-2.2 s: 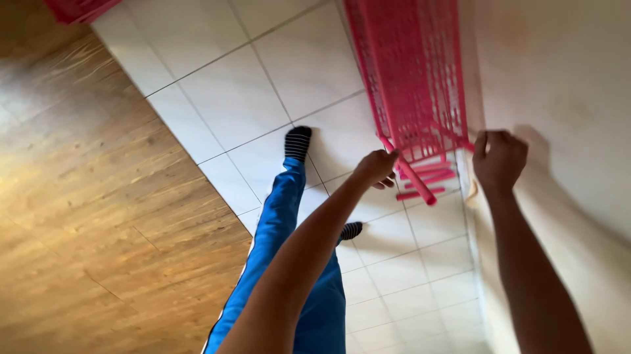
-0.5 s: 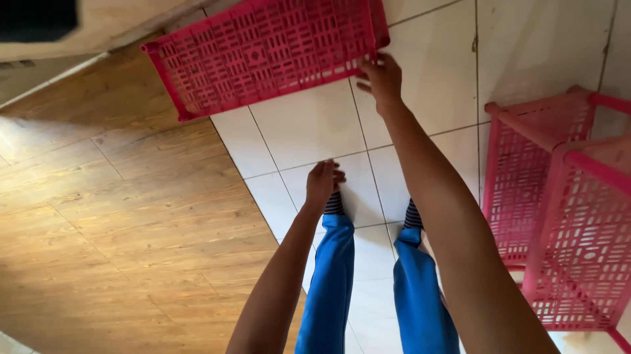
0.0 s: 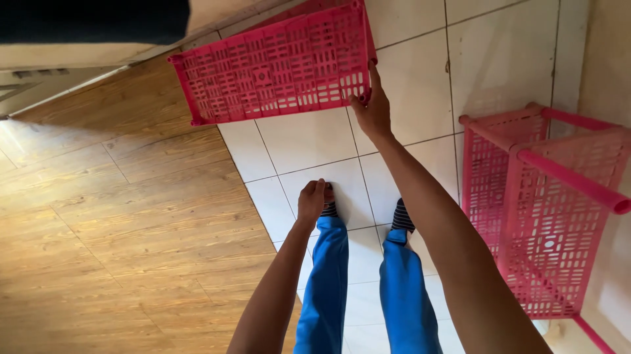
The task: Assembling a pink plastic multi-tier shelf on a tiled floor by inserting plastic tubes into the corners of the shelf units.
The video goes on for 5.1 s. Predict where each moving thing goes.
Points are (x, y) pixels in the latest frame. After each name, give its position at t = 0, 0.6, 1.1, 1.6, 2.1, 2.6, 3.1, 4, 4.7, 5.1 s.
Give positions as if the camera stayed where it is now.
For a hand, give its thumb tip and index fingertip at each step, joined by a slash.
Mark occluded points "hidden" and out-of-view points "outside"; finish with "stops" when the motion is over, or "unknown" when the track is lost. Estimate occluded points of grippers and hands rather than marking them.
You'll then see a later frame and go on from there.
pink perforated plastic shelf panel: (273, 69) (268, 81) (287, 86) (288, 97) (368, 125) (413, 130) (603, 211) (584, 240) (555, 226) (551, 226)
left hand: (321, 180)/(328, 186) (185, 130)/(180, 142) (203, 129)/(196, 126) (178, 146)/(151, 130) (205, 128)/(176, 93) (279, 71)/(248, 11) (616, 58)/outside outside outside/(628, 73) (630, 91)/(627, 78)
right hand: (355, 98)/(374, 61) (379, 94)/(389, 64) (389, 98)/(398, 65) (425, 112)/(443, 80) (518, 198)/(552, 155) (572, 256)/(597, 231) outside (574, 324)/(548, 317) (546, 309)/(523, 304) (543, 308)/(523, 303)

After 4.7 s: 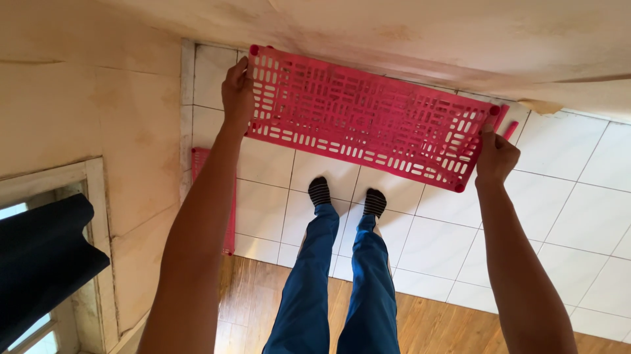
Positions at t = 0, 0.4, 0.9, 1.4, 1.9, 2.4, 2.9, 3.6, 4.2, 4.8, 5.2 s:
pink perforated plastic shelf panel: (367, 116) (369, 116) (369, 116) (364, 117) (381, 122) (434, 142) (453, 165) (485, 186) (479, 181) (481, 180) (491, 193)
left hand: (252, 68)/(249, 60) (255, 68)/(254, 58) (260, 67)/(258, 56) (270, 78)/(258, 56) (371, 89)/(371, 68) (481, 101)/(488, 90) (520, 120)/(512, 115) (518, 170)/(511, 165) (505, 183)/(491, 174) (510, 184)/(495, 176) (526, 172)/(517, 166)
right hand: (487, 125)/(479, 140) (487, 127)/(478, 138) (488, 130)/(478, 140) (480, 131)/(470, 147) (489, 140)/(477, 145) (497, 191)/(474, 186) (487, 201)/(470, 193) (453, 195)/(472, 183) (463, 194)/(475, 184) (465, 195)/(471, 181) (490, 206)/(480, 199)

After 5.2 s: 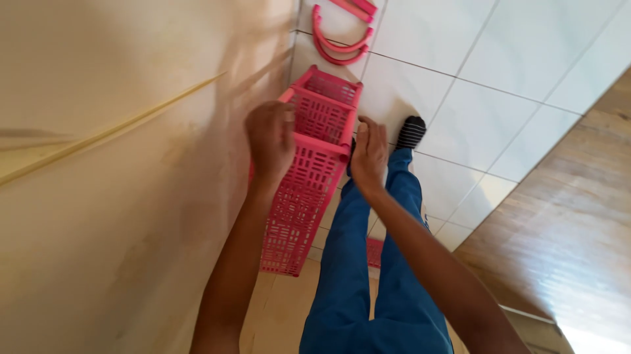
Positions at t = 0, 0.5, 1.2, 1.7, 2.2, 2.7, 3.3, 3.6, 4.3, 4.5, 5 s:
pink perforated plastic shelf panel: (294, 205) (270, 207) (264, 200) (286, 193) (299, 192) (300, 188) (298, 190) (299, 187) (298, 198) (298, 198) (243, 222)
left hand: (296, 118)/(292, 120) (237, 146)/(238, 136) (233, 143)/(239, 140) (244, 103)/(257, 108) (249, 82)/(271, 103) (258, 88)/(268, 102) (259, 86)/(273, 101) (246, 86)/(275, 101) (248, 88)/(270, 109) (236, 90)/(261, 106) (220, 239)/(210, 237)
right hand: (362, 126)/(359, 119) (268, 123)/(241, 114) (264, 127)/(242, 123) (375, 104)/(355, 101) (403, 106)/(379, 105) (395, 101)/(367, 113) (397, 104)/(367, 114) (398, 104)/(369, 113) (395, 107)/(367, 118) (394, 109)/(365, 119) (270, 164)/(277, 139)

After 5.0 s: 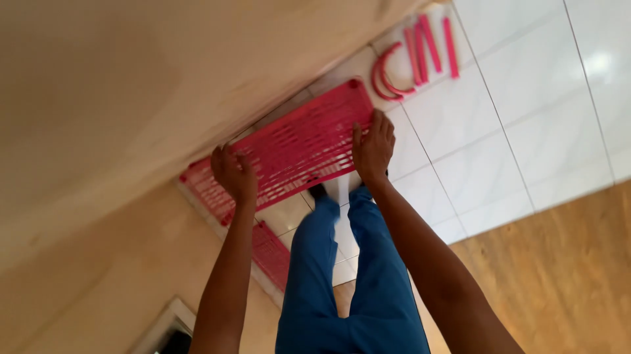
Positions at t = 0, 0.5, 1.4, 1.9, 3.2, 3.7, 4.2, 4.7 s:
pink perforated plastic shelf panel: (286, 152) (290, 152) (216, 236) (207, 239) (208, 233) (224, 211) (224, 210) (228, 205)
left hand: (241, 153)/(232, 145) (234, 199)/(223, 196) (241, 200)/(245, 194) (233, 202)/(234, 197) (238, 210)/(243, 205) (209, 174)/(222, 169) (198, 158)/(204, 154) (192, 200)/(208, 199)
right hand: (358, 124)/(375, 111) (274, 173)/(273, 150) (211, 241)/(211, 232) (204, 238)/(206, 231) (213, 236)/(211, 231) (172, 189)/(180, 182) (174, 188)/(183, 181) (156, 177)/(183, 177)

